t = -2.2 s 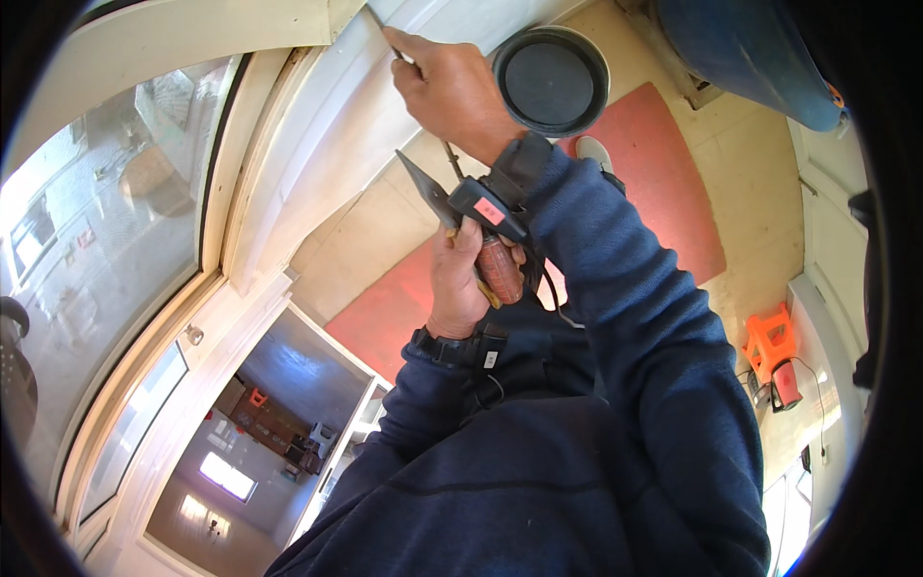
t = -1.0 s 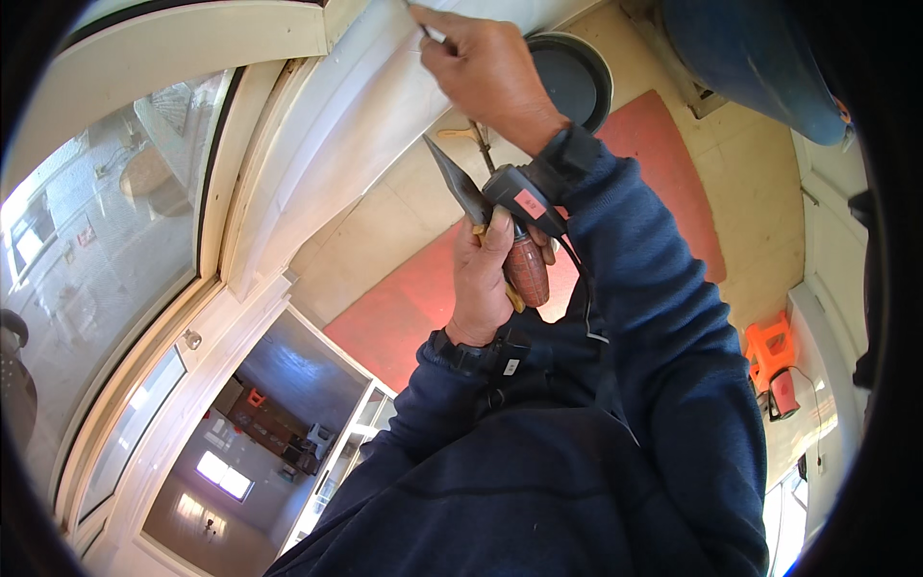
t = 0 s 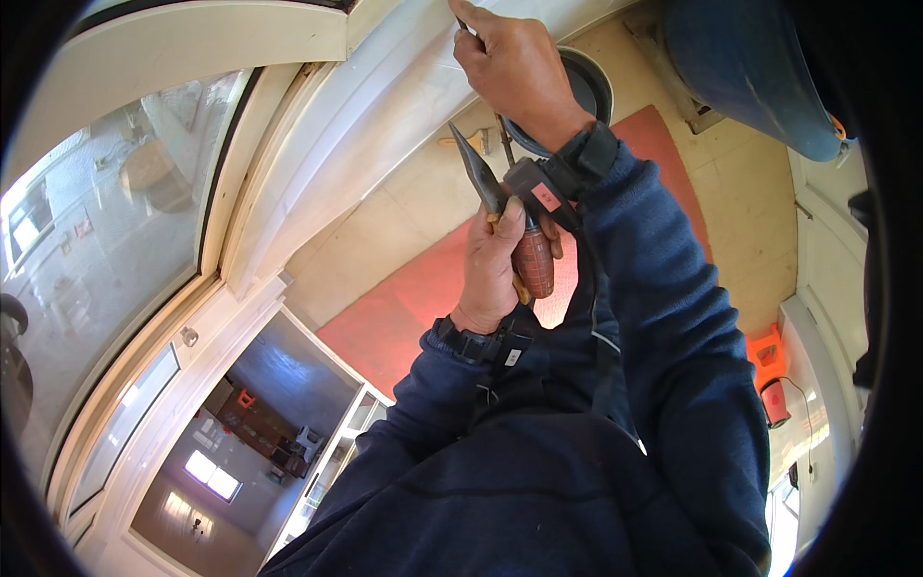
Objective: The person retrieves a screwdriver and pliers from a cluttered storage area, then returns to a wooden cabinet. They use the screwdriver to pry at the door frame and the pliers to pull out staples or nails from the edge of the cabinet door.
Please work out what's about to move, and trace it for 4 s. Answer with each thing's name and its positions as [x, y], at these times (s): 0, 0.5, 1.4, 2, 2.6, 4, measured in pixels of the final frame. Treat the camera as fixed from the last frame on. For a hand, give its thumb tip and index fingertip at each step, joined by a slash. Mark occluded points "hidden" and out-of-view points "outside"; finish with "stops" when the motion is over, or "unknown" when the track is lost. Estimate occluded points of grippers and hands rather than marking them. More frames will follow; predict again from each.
long screwdriver with reddish-brown handle: [509, 156] [506, 159] [458, 206] [461, 261] [470, 285] [360, 425]
yellow-handled needle-nose pliers: [493, 206] [493, 211] [464, 269] [460, 314] [471, 319] [384, 449]
left hand: [513, 205]/[536, 203] [512, 209]/[536, 207] [485, 272]/[502, 258] [477, 317]/[474, 317] [486, 316]/[489, 321] [385, 448]/[382, 441]
right hand: [463, 42]/[454, 9] [460, 50]/[449, 20] [419, 132]/[410, 103] [591, 149]/[583, 141] [609, 140]/[599, 134] [308, 375]/[317, 375]

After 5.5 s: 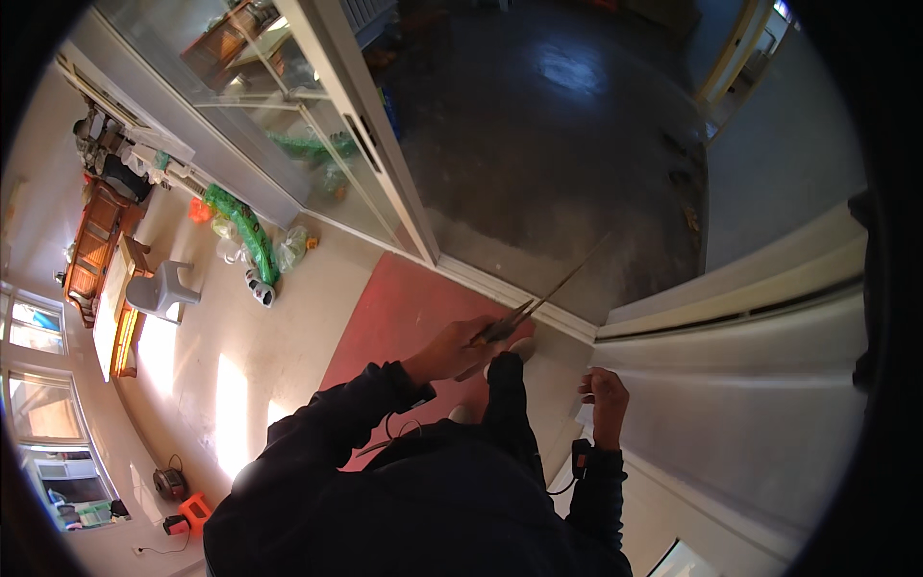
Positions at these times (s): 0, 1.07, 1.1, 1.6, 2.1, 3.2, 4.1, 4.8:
long screwdriver with reddish-brown handle: [535, 304] [615, 115] [617, 120] [615, 79] [612, 55] [599, 4] outside outside
yellow-handled needle-nose pliers: [490, 335] [564, 57] [561, 53] [507, 53] [482, 50] outside outside outside
left hand: [500, 345]/[501, 340] [574, 62]/[575, 67] [569, 55]/[569, 61] [512, 54]/[508, 58] [486, 51]/[486, 53] outside outside outside
right hand: [600, 373]/[592, 372] [612, 127]/[616, 125] [615, 132]/[618, 131] [618, 174]/[625, 181] [612, 59]/[614, 63] [601, 5]/[602, 8] outside outside

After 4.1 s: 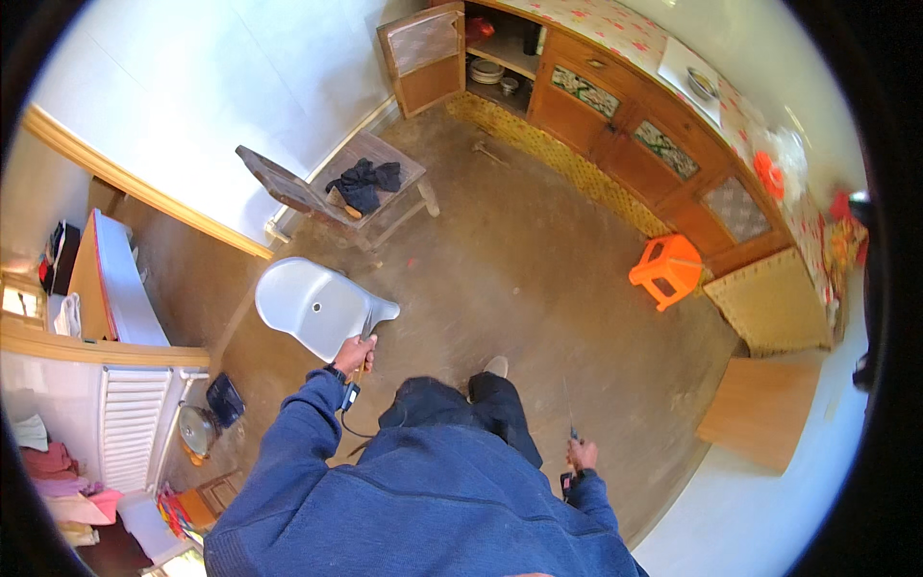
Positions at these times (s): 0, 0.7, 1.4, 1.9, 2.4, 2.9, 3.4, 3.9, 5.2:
long screwdriver with reddish-brown handle: [573, 428] [542, 145] [499, 66] [485, 61] [483, 62] [485, 56] [485, 51] [486, 47] [492, 172]
yellow-handled needle-nose pliers: [365, 339] [399, 133] [384, 80] [377, 76] stops
left hand: [374, 337]/[371, 349] [406, 123]/[411, 132] [384, 70]/[381, 74] [379, 65]/[369, 66] [373, 62]/[367, 68] [375, 62]/[374, 68] [376, 62]/[376, 68] [373, 64]/[373, 69] [380, 61]/[373, 68]
right hand: [571, 442]/[570, 449] [557, 151]/[562, 158] [513, 70]/[512, 68] [499, 73]/[496, 68] [494, 79]/[493, 72] [501, 75]/[500, 66] [504, 68]/[502, 59] [503, 61]/[502, 54] [496, 165]/[497, 165]

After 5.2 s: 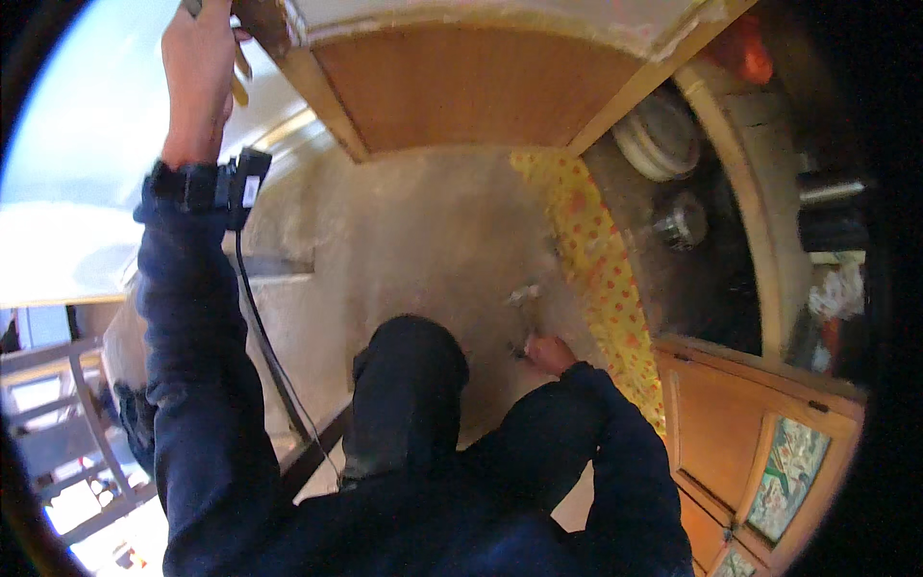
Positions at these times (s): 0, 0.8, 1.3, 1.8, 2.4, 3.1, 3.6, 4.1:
long screwdriver with reddish-brown handle: [516, 351] [471, 361] stops
wooden cabinet door with floral mesh panel: [469, 36] outside stops
left hand: outside outside/[240, 14] outside/[234, 16] outside/[231, 20] outside/[235, 18] outside/[238, 9] outside/[238, 15] outside/[236, 20]
right hand: [532, 346]/[536, 343] [690, 5]/[707, 25] [704, 5]/[707, 15] [701, 8]/[705, 18] outside/[705, 3] outside outside/[707, 3] [703, 4]/[704, 6]

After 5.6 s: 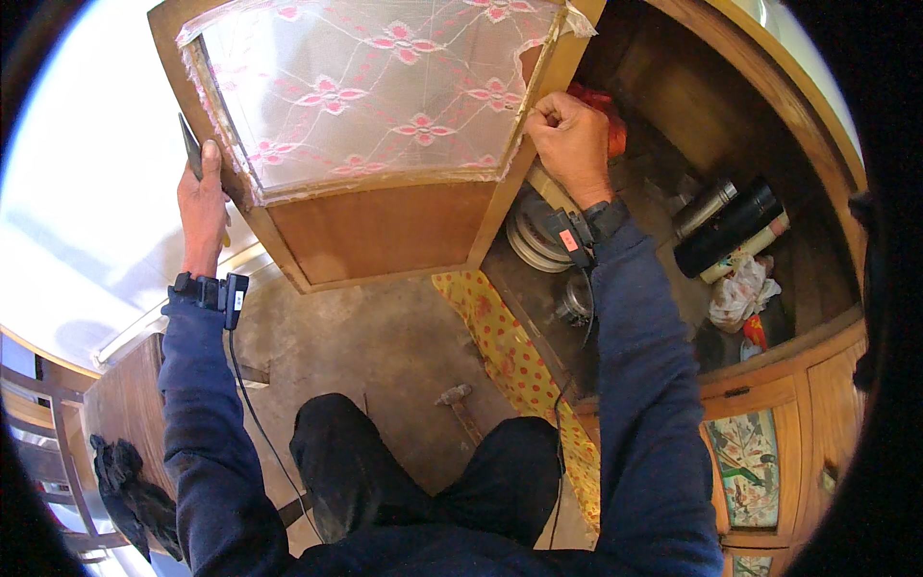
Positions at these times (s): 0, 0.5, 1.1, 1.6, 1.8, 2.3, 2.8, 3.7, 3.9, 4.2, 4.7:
yellow-handled needle-nose pliers: [198, 163] [196, 163] [183, 203] [350, 204] [435, 205] [588, 229] [572, 136] [579, 119] [579, 118] [577, 115] [584, 110]
left hand: [212, 142]/[223, 165] [213, 142]/[224, 167] [185, 169]/[197, 169] [358, 176]/[400, 212] [450, 172]/[485, 213] [585, 173]/[570, 183] [535, 132]/[527, 103] [536, 77]/[524, 70] [538, 74]/[525, 64] [536, 70]/[524, 61] [538, 68]/[534, 62]
right hand: [533, 114]/[538, 116] [533, 116]/[540, 119] [538, 111]/[539, 113] [445, 253]/[453, 227] [459, 300]/[479, 226] [578, 258]/[572, 247] [563, 159]/[558, 170] [572, 137]/[568, 157] [571, 130]/[561, 147] [567, 126]/[557, 150] [573, 121]/[570, 148]

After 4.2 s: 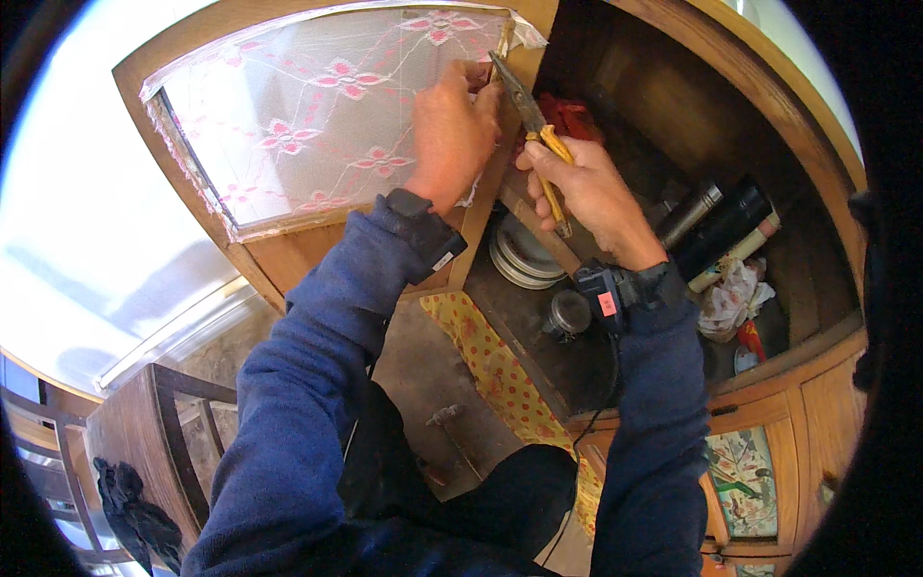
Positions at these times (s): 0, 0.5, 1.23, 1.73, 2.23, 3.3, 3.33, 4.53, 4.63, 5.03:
yellow-handled needle-nose pliers: [541, 131] [548, 125] [550, 124] [525, 150] [518, 139] [550, 129] [548, 130] [541, 139] [545, 141] [581, 80]
right hand: [529, 144]/[523, 170] [536, 138]/[537, 167] [540, 140]/[540, 165] [511, 165]/[500, 182] [501, 153]/[494, 177] [533, 141]/[542, 171] [531, 142]/[540, 172] [526, 157]/[531, 183] [532, 157]/[533, 180] [547, 81]/[554, 83]

